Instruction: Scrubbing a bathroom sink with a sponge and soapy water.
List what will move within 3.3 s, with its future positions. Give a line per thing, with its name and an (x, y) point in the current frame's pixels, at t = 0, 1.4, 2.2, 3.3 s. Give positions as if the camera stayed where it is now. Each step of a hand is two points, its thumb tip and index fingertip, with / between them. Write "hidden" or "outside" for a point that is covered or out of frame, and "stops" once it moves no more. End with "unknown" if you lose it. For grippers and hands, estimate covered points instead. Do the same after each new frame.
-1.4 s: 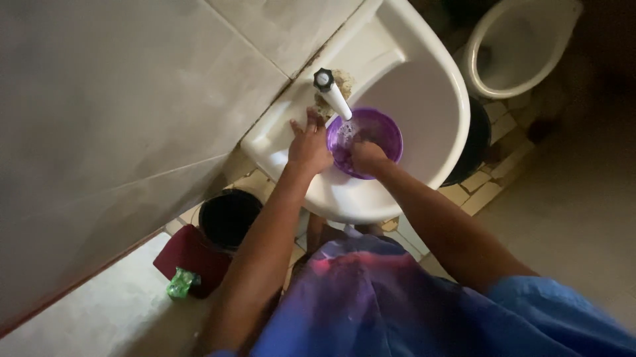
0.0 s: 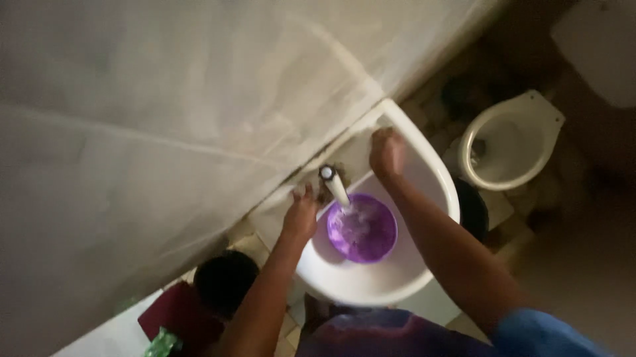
small scrubbing sponge: (383, 133) (388, 104) (392, 103) hidden
left hand: (312, 207)/(307, 180) (319, 213)/(321, 205) stops
right hand: (367, 143)/(363, 147) (386, 106)/(389, 101) (393, 105)/(388, 105) (426, 187)/(453, 167)

